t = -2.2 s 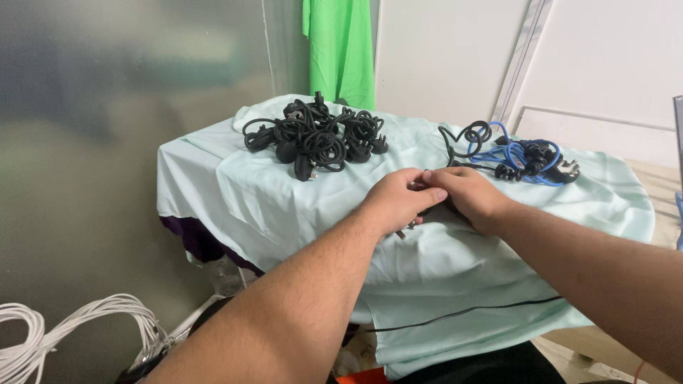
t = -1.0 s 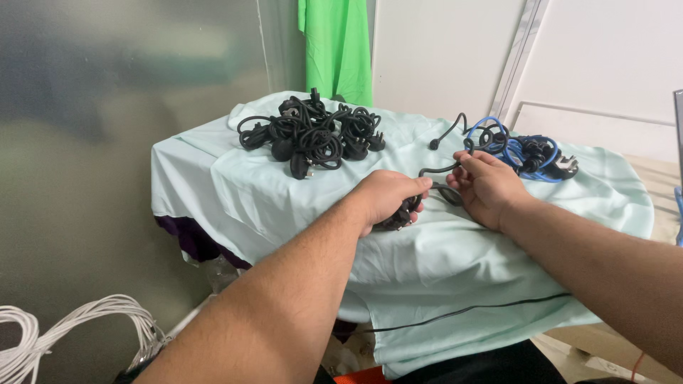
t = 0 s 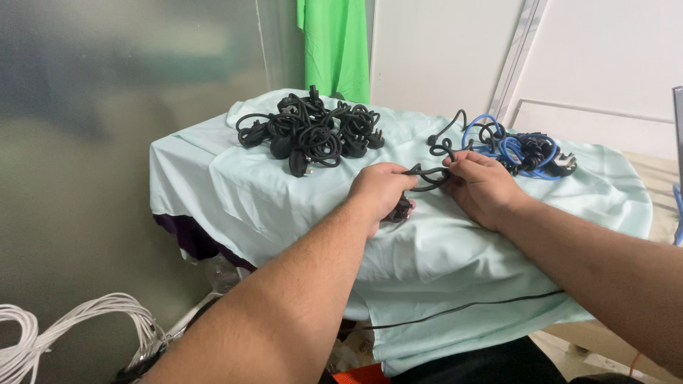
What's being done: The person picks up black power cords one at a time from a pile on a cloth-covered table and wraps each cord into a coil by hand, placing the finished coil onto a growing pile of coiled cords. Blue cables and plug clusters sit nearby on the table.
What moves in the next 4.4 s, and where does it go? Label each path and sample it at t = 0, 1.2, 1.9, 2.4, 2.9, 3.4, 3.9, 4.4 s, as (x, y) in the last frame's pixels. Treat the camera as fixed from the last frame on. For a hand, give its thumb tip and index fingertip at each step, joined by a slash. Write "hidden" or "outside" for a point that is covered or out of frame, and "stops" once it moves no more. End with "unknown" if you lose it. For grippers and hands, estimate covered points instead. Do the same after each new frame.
black power cord with three-pin plug: (425, 178) (418, 170) (423, 179) (435, 165) (415, 172) (400, 185) (411, 185) (404, 157)
left hand: (414, 182)/(413, 179) (398, 157)/(402, 167) (409, 189)/(414, 196) (440, 172)/(424, 176) (410, 149)/(411, 155) (395, 147)/(403, 157) (422, 151)/(416, 174) (388, 123)/(393, 137)
right hand: (452, 162)/(448, 158) (449, 169)/(451, 167) (466, 158)/(468, 161) (475, 157)/(474, 160) (471, 167)/(481, 151) (429, 185)/(421, 174) (433, 162)/(434, 164) (433, 173)/(429, 167)

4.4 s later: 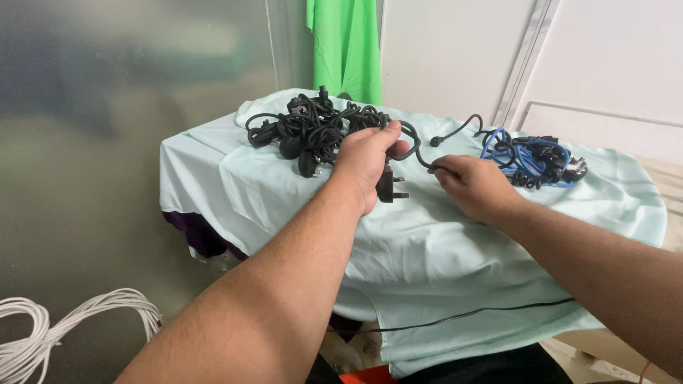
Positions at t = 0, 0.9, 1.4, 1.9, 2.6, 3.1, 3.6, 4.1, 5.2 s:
black power cord with three-pin plug: (411, 158) (416, 174) (416, 174) (416, 152) (412, 163) (414, 177) (408, 178) (411, 175) (414, 169)
blue network cable: (527, 159) (527, 159) (527, 159) (527, 159) (532, 156) (517, 153) (518, 149) (517, 148) (543, 160)
left hand: (395, 124)/(401, 137) (417, 143)/(418, 159) (420, 141)/(424, 158) (397, 121)/(408, 131) (400, 141)/(408, 152) (412, 166)/(412, 178) (412, 167)/(415, 177) (412, 167)/(413, 179) (394, 163)/(399, 174)
right hand: (440, 175)/(436, 168) (452, 157)/(438, 153) (448, 161)/(450, 162) (464, 187)/(462, 175) (503, 179)/(502, 181) (492, 145)/(488, 156) (498, 121)/(492, 128) (509, 123)/(506, 114) (479, 161)/(497, 136)

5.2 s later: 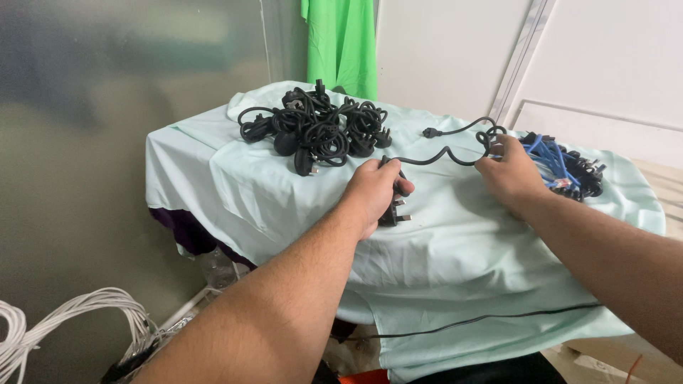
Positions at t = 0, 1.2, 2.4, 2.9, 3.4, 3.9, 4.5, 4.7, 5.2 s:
black power cord with three-pin plug: (416, 171) (421, 183) (420, 193) (421, 203) (409, 185) (407, 177) (404, 186) (405, 201) (410, 205)
left hand: (397, 164)/(402, 175) (430, 145)/(426, 170) (434, 161)/(433, 181) (435, 178)/(428, 193) (400, 161)/(393, 177) (401, 143)/(400, 157) (405, 162)/(405, 168) (420, 166)/(425, 188) (420, 187)/(416, 198)
right hand: (482, 164)/(500, 139) (439, 176)/(441, 173) (426, 176)/(431, 153) (432, 183)/(421, 181) (468, 164)/(445, 154) (438, 187)/(444, 193) (423, 188)/(430, 165) (423, 190)/(436, 170) (435, 202)/(416, 180)

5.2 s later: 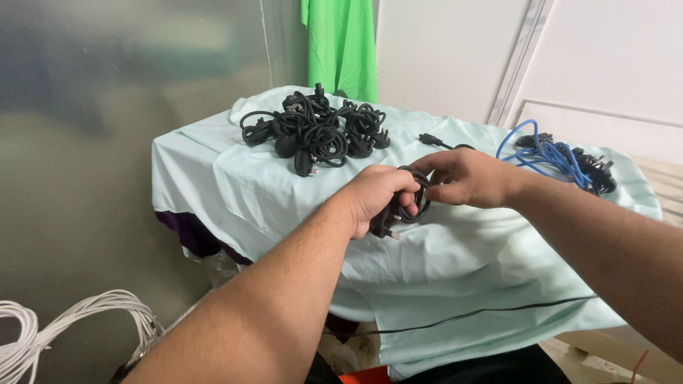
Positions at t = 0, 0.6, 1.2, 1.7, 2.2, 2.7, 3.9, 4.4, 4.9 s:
black power cord with three-pin plug: (406, 201) (401, 187) (402, 178) (402, 176) (401, 192) (411, 197) (410, 177) (392, 150) (409, 184)
left hand: (414, 183)/(410, 193) (400, 158)/(394, 173) (401, 147)/(404, 161) (394, 133)/(402, 139) (410, 162)/(418, 169) (418, 167)/(426, 185) (403, 152)/(399, 172) (387, 124)/(397, 125) (413, 170)/(419, 177)
right hand: (429, 197)/(411, 176) (469, 164)/(441, 166) (448, 141)/(448, 146) (421, 200)/(436, 203) (435, 206)/(425, 205) (426, 185)/(428, 178) (455, 150)/(436, 164) (433, 160)/(429, 159) (433, 163)/(413, 157)

